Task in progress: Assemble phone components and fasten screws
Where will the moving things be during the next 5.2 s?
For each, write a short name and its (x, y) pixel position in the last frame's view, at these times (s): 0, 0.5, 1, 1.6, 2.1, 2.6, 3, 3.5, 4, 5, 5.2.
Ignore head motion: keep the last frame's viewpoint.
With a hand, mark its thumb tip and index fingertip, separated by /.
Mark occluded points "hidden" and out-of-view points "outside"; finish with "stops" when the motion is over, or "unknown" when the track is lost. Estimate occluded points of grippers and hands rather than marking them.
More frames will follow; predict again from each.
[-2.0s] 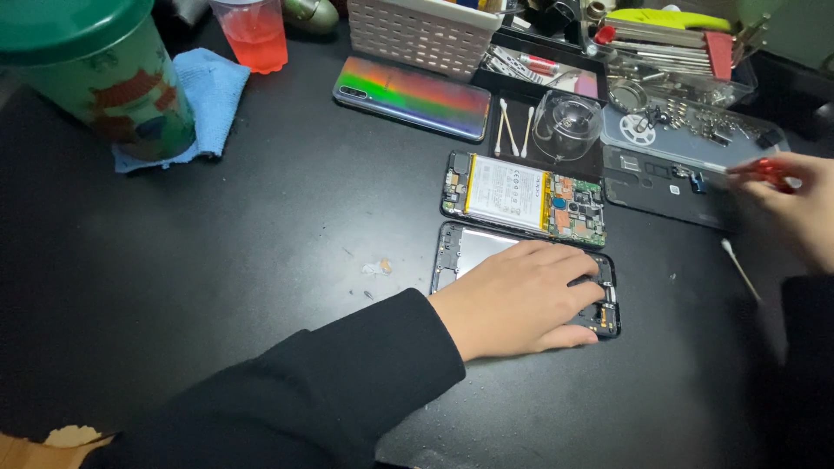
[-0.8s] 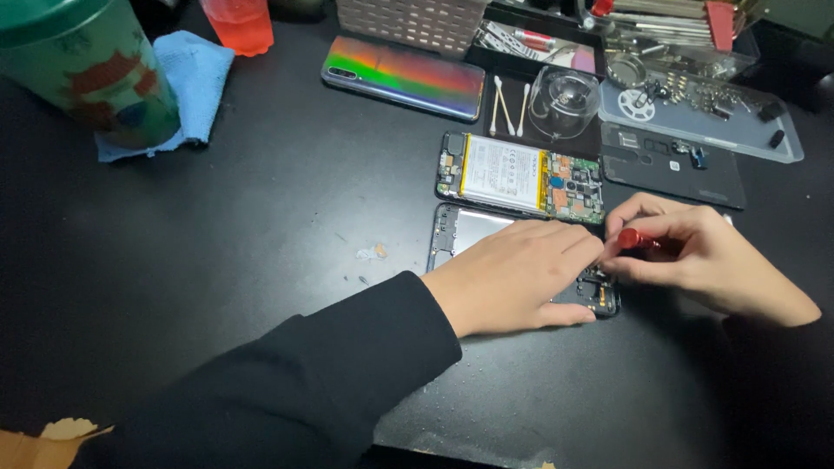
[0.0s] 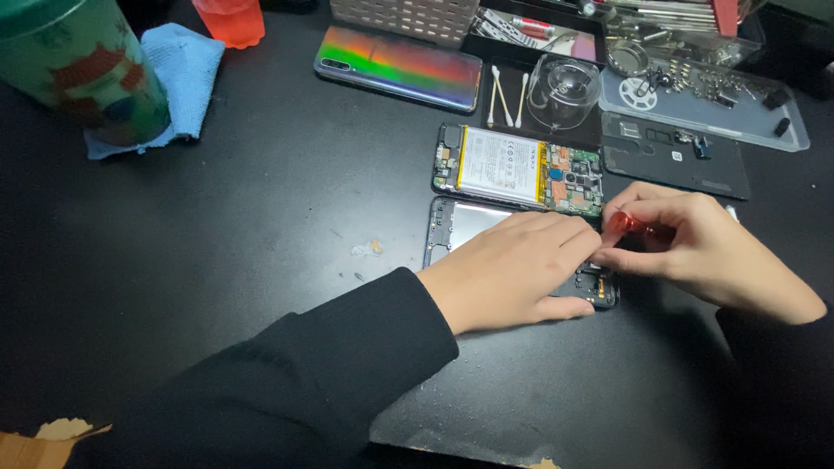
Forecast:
red precision screwdriver: (639, 227) (783, 172) (813, 152) (783, 159) (782, 158) (738, 182) (695, 198) (684, 201) (681, 204) (669, 216) (662, 213)
left hand: (592, 314)/(582, 261) (591, 311)/(598, 258) (589, 312)/(592, 266) (583, 312)/(588, 264) (586, 311)/(595, 249) (587, 311)/(597, 239) (588, 312)/(597, 242) (587, 310)/(592, 246) stops
right hand: (600, 263)/(605, 259) (764, 171)/(756, 193) outside/(830, 130) outside/(817, 139) outside/(821, 139) (801, 144)/(775, 160) (726, 168)/(702, 182) (705, 179)/(686, 189) (701, 183)/(685, 190) (658, 226)/(747, 192) (657, 231)/(726, 182)

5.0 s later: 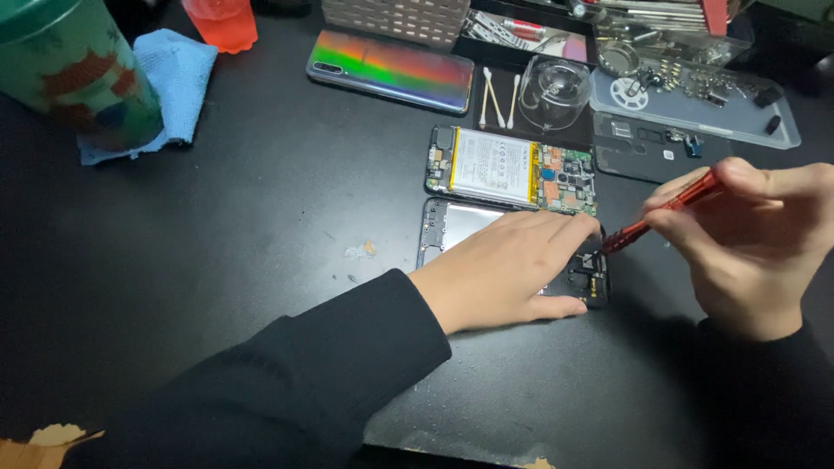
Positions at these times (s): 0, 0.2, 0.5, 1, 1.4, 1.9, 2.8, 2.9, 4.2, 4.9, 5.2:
red precision screwdriver: (662, 212) (655, 209) (663, 215) (657, 211) (657, 213) (660, 210) (666, 220) (660, 214) (665, 226) (666, 225) (646, 219)
right hand: (652, 223)/(738, 187) (650, 228)/(717, 177) (630, 241)/(729, 184) (637, 250)/(711, 184) (625, 243)/(718, 186) (654, 233)/(719, 176) (619, 247)/(730, 195) (645, 239)/(721, 188) (632, 243)/(744, 217) (658, 246)/(742, 210) (646, 238)/(694, 194)

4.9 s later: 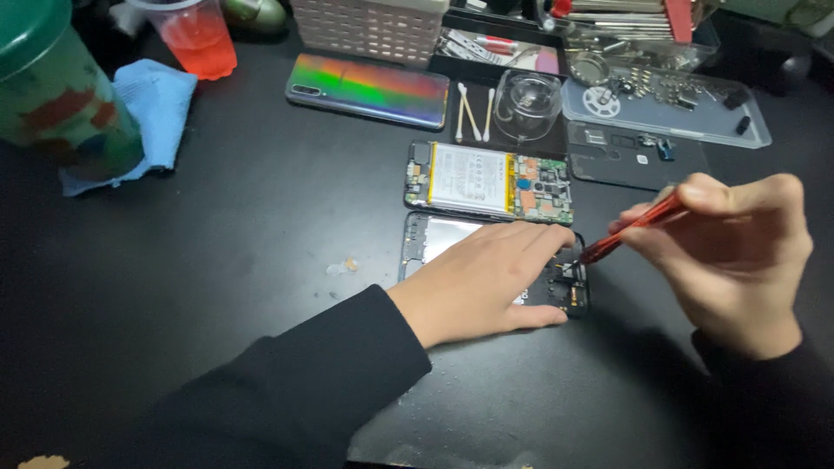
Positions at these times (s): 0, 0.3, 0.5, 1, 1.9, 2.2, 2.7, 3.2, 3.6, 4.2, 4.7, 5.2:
red precision screwdriver: (636, 227) (614, 222) (608, 219) (641, 223) (637, 206) (641, 206) (644, 216) (645, 241) (636, 237) (651, 227) (721, 208) (666, 221)
left hand: (563, 320)/(568, 250) (562, 321)/(560, 254) (561, 322)/(548, 265) (564, 320)/(570, 250) (562, 316)/(560, 266) (562, 317)/(556, 276) (561, 317)/(553, 275) (565, 318)/(553, 273) (564, 318)/(552, 271) (565, 316)/(555, 267) (569, 317)/(567, 264) (571, 315)/(563, 268)
right hand: (630, 247)/(705, 210) (616, 240)/(655, 196) (605, 238)/(647, 191) (618, 234)/(712, 202) (640, 205)/(693, 166) (643, 207)/(699, 167) (648, 221)/(706, 178) (615, 252)/(713, 217) (625, 255)/(700, 219) (623, 220)/(722, 200) (743, 182)/(749, 195) (650, 209)/(731, 186)

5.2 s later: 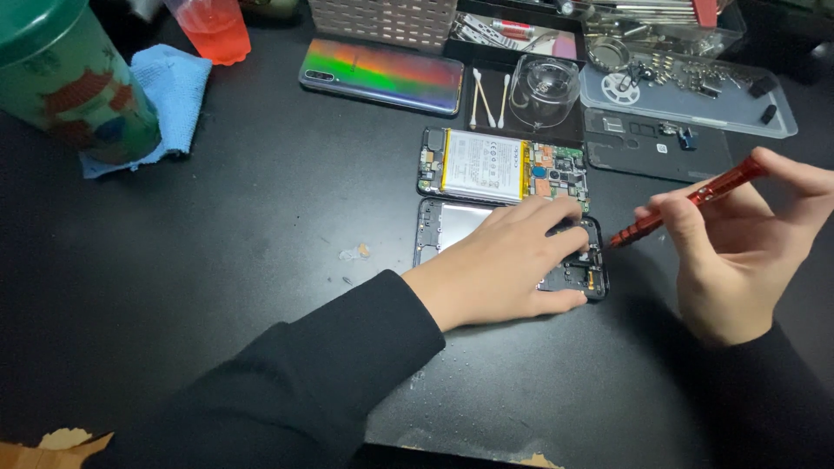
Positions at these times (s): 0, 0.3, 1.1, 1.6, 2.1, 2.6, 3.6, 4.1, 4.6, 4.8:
red precision screwdriver: (684, 205) (687, 204) (653, 215) (652, 209) (660, 209) (785, 196) (725, 164) (705, 176) (704, 175) (718, 172)
black phone midframe with silver plate: (509, 250) (510, 249) (509, 252) (510, 256) (510, 257) (638, 165) (620, 243) (596, 259) (595, 255) (601, 245)
left hand: (584, 300)/(576, 254) (580, 303)/(583, 262) (583, 308)/(577, 270) (583, 311)/(580, 275) (581, 315)/(581, 275) (650, 169)/(618, 194) (634, 132)/(650, 161) (655, 184)/(635, 190) (637, 149)/(622, 193) (635, 201)/(619, 201)
right hand: (668, 193)/(755, 167) (669, 190)/(760, 162) (652, 227)/(713, 187) (634, 228)/(710, 176) (635, 192)/(731, 164) (833, 143)/outside (702, 178)/(656, 162) (661, 191)/(647, 177) (668, 180)/(647, 179) (691, 170)/(693, 199)

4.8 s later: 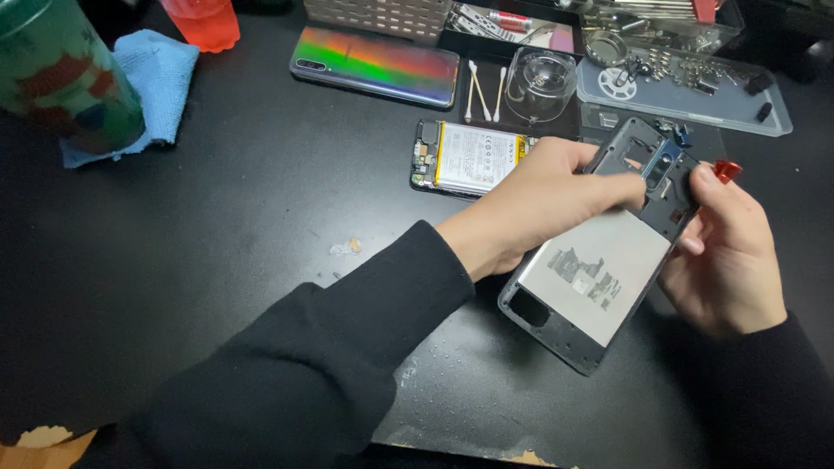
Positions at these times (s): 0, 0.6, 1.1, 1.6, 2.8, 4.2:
red precision screwdriver: (723, 173) (735, 169) (798, 195) (787, 217) (751, 143) (729, 276)
black phone midframe with silver plate: (603, 246) (618, 243) (674, 236) (524, 277) (537, 276) (541, 280)
small blue and silver phone component: (683, 134) (683, 134) (683, 134) (683, 134) (695, 143) (650, 296)
left hand: (640, 202)/(624, 202) (635, 148)/(648, 193) (552, 269)/(641, 240) (607, 361)/(571, 294) (590, 333)/(606, 295) (607, 343)/(613, 306)
right hand: (696, 170)/(697, 200) (713, 163)/(655, 164) outside/(806, 122) outside/(821, 141) (698, 154)/(715, 165) (669, 300)/(659, 299)

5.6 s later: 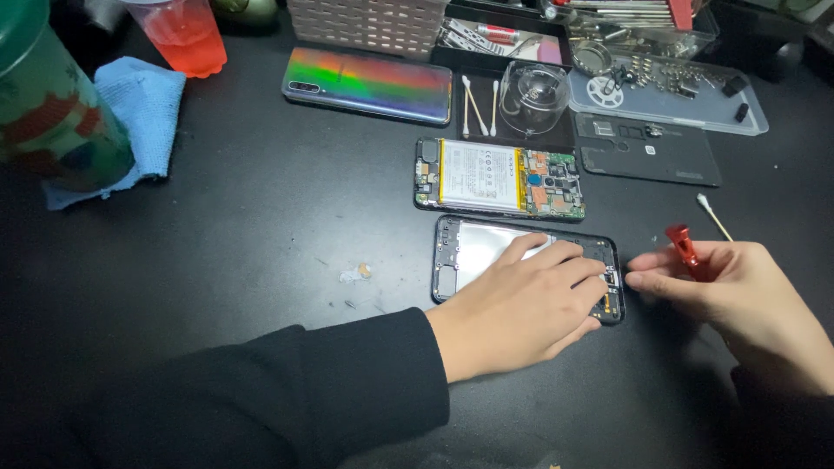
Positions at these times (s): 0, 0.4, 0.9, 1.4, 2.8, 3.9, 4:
red precision screwdriver: (691, 258) (692, 258) (696, 260) (680, 255) (698, 296) (673, 231) (671, 229)
right hand: (630, 283)/(630, 272) (634, 288)/(634, 269) (634, 286)/(636, 270) (625, 287)/(625, 273) (669, 264)/(626, 267) (661, 222)/(672, 168) (651, 223)/(740, 183)

